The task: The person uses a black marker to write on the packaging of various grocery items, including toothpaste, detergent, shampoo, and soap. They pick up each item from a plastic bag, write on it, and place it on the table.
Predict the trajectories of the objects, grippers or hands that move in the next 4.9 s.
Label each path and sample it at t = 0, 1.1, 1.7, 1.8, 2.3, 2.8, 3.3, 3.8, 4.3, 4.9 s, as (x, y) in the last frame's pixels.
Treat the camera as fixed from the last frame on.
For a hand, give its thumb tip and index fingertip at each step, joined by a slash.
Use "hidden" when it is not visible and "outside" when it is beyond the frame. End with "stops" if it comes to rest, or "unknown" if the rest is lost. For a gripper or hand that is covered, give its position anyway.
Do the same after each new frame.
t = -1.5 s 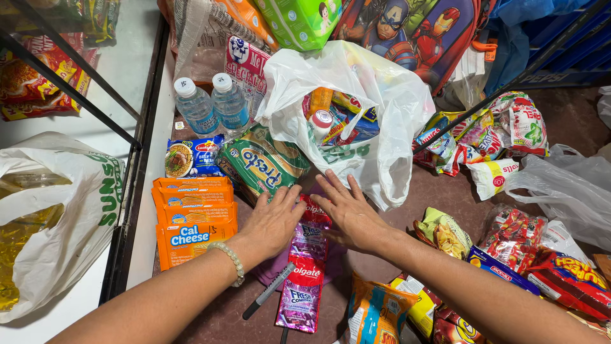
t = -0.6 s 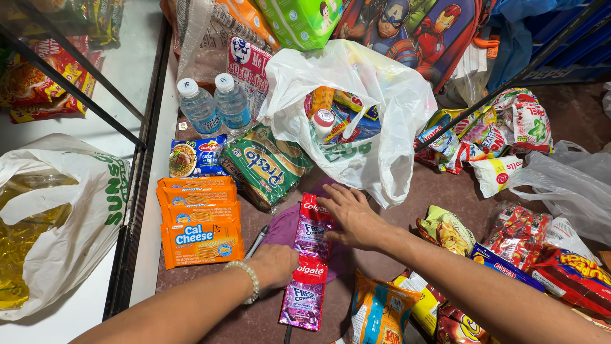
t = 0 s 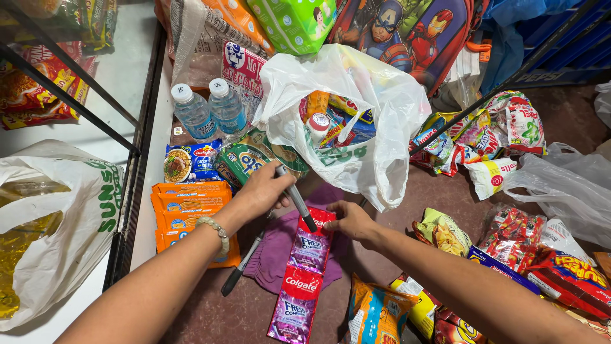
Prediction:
grey-barrelled black marker: (296, 197) (291, 158) (292, 153) (297, 148) (297, 143) (286, 132) (193, 81) (281, 119) (260, 120) (276, 121)
Colgate toothpaste sachet strip: (304, 275) (292, 250) (315, 271) (310, 273) (302, 261) (292, 238) (301, 288) (316, 184) (325, 184) (312, 210)
left hand: (292, 178)/(286, 182) (310, 146)/(293, 156) (311, 128)/(294, 143) (318, 123)/(303, 139) (328, 135)/(311, 149) (309, 111)/(293, 130) (204, 29)/(211, 75) (325, 109)/(323, 98) (309, 92)/(303, 95) (326, 116)/(308, 133)
right hand: (325, 229)/(328, 210) (309, 229)/(311, 224) (330, 207)/(330, 203) (325, 204)/(327, 197) (326, 212)/(330, 210) (303, 235)/(312, 227) (320, 247)/(320, 247) (352, 156)/(347, 156) (365, 146)/(329, 137) (360, 149)/(314, 150)

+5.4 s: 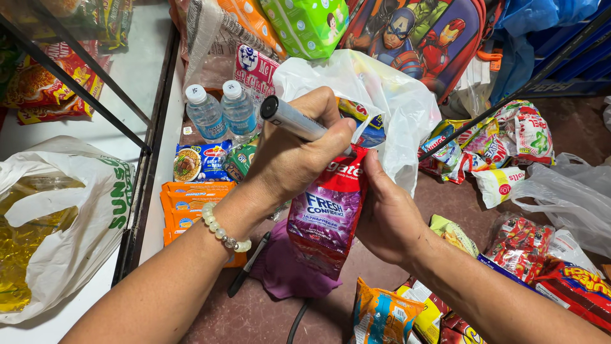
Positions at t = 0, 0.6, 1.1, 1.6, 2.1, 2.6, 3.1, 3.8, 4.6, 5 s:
grey-barrelled black marker: (299, 123) (309, 123) (291, 127) (308, 135) (312, 137) (324, 126) (403, 155) (372, 151) (338, 148) (320, 172)
Colgate toothpaste sachet strip: (327, 210) (336, 166) (322, 210) (323, 219) (326, 219) (415, 212) (492, 208) (488, 167) stops
white plastic bag of groceries: (368, 115) (368, 115) (368, 115) (368, 115) (368, 115) (368, 115) (368, 115) (368, 115) (363, 109) (352, 107)
left hand: (348, 122)/(326, 136) (330, 139)/(305, 154) (343, 115)/(325, 133) (356, 140)/(328, 153) (364, 146)/(343, 157) (366, 113)/(353, 136) (444, 160)/(418, 170) (405, 152)/(386, 165) (357, 153)/(348, 135) (334, 177)/(331, 154)
right hand: (375, 149)/(329, 147) (389, 136)/(338, 136) (370, 152)/(327, 160) (372, 153)/(331, 155) (374, 156)/(334, 157) (417, 170)/(394, 183) (499, 162)/(485, 175) (421, 186)/(422, 187) (365, 164)/(362, 146) (350, 147)/(354, 149)

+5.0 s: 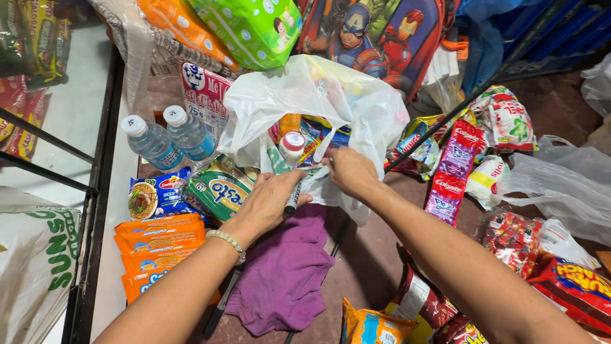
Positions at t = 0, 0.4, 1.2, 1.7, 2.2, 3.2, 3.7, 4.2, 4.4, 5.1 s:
grey-barrelled black marker: (294, 196) (280, 195) (263, 194) (269, 179) (291, 161) outside (255, 203) (253, 181) (247, 170) (268, 166)
blue Downy sachet strip: (317, 137) (316, 128) (296, 146) hidden hidden hidden hidden hidden hidden hidden
white plastic bag of groceries: (315, 129) (319, 123) (306, 147) (265, 169) stops
left hand: (310, 200)/(304, 176) (303, 194)/(297, 170) (289, 192)/(282, 168) (299, 184)/(294, 140) (353, 138)/(340, 108) (69, 5)/outside (300, 176)/(287, 163) (344, 199)/(302, 201) (328, 188)/(291, 195) (317, 187)/(288, 193)
right hand: (324, 163)/(330, 163) (322, 149)/(330, 143) (320, 132)/(323, 137) (362, 156)/(359, 162) (382, 133)/(361, 130) (336, 243)/(313, 229) (345, 183)/(304, 178) (322, 214)/(289, 210) (317, 225)/(287, 219) (318, 225)/(286, 218)

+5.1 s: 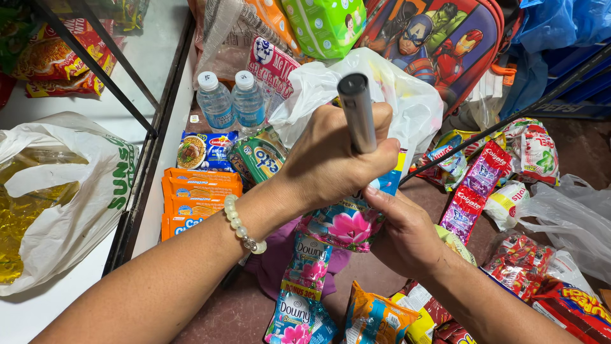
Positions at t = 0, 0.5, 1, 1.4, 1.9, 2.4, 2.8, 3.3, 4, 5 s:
grey-barrelled black marker: (359, 117) (357, 162) (318, 90) (339, 117) (353, 129) (301, 78) (349, 124) (287, 91) (360, 145) (345, 125)
blue Downy sachet strip: (334, 239) (373, 198) (342, 224) (339, 237) (339, 239) (352, 225) (353, 219) (334, 238) (327, 251) (358, 223)
left hand: (398, 140)/(369, 143) (373, 176)/(351, 177) (354, 83)/(331, 101) (401, 141)/(364, 149) (386, 155)/(358, 153) (350, 109)/(338, 122) (370, 156)/(348, 168) (346, 78)/(327, 100) (387, 167)/(363, 165) (365, 165)/(336, 174)
right hand: (371, 187)/(339, 179) (440, 133)/(387, 130) (373, 189)/(350, 174) (369, 199)/(348, 184) (367, 206)/(346, 182) (390, 181)/(361, 160) (404, 167)/(366, 156) (357, 210)/(337, 200) (361, 215)/(341, 197) (433, 161)/(367, 163)

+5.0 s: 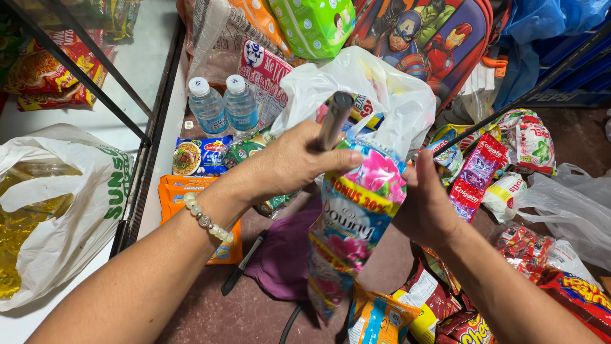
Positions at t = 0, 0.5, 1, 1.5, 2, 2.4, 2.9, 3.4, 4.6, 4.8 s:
grey-barrelled black marker: (333, 122) (310, 88) (341, 118) (360, 133) (335, 153) (334, 94) (272, 75) (318, 110) (310, 111) (339, 146)
blue Downy sachet strip: (351, 220) (360, 205) (346, 229) (345, 234) (373, 183) (341, 184) (341, 185) (337, 213) (353, 182) (363, 173)
left hand: (355, 161)/(328, 172) (345, 88)/(327, 105) (393, 147)/(360, 157) (393, 155)/(361, 160) (354, 178)/(352, 178) (359, 128)/(339, 146) (324, 62)/(315, 96) (383, 141)/(350, 148) (351, 137)/(334, 147) (352, 171)/(334, 176)
right hand: (422, 154)/(358, 159) (373, 187)/(354, 170) (362, 211)/(350, 194) (360, 214)/(346, 193) (410, 156)/(378, 136) (356, 214)/(350, 209) (376, 185)/(356, 181) (376, 186)/(357, 186) (402, 164)/(378, 158) (414, 146)/(394, 147)

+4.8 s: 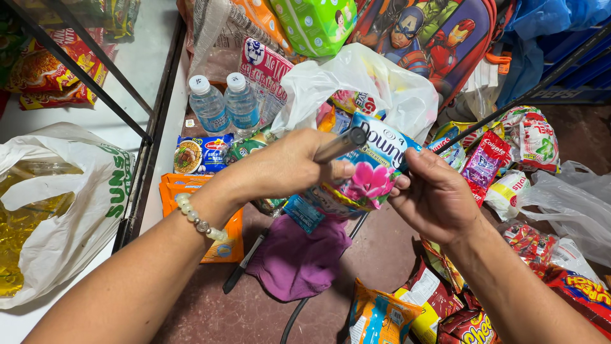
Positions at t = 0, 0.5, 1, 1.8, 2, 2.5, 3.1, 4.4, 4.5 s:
grey-barrelled black marker: (340, 145) (330, 106) (337, 138) (313, 104) (299, 105) (323, 158) (338, 180) (398, 123) (394, 124)
blue Downy sachet strip: (365, 172) (347, 199) (344, 225) (343, 213) (329, 200) (327, 211) (338, 212) (551, 162) (539, 164)
left hand: (353, 170)/(336, 176) (356, 119)/(335, 136) (390, 168)/(355, 166) (374, 140)/(346, 147) (351, 123)/(326, 136) (335, 178)/(314, 187) (344, 200)/(338, 203) (436, 149)/(429, 145) (431, 149)/(424, 146)
right hand: (416, 145)/(396, 146) (356, 208)/(341, 184) (358, 209)/(345, 188) (352, 216)/(340, 201) (331, 242)/(326, 232) (342, 215)/(337, 219) (341, 221)/(337, 216) (579, 140)/(578, 135) (572, 139)/(571, 136)

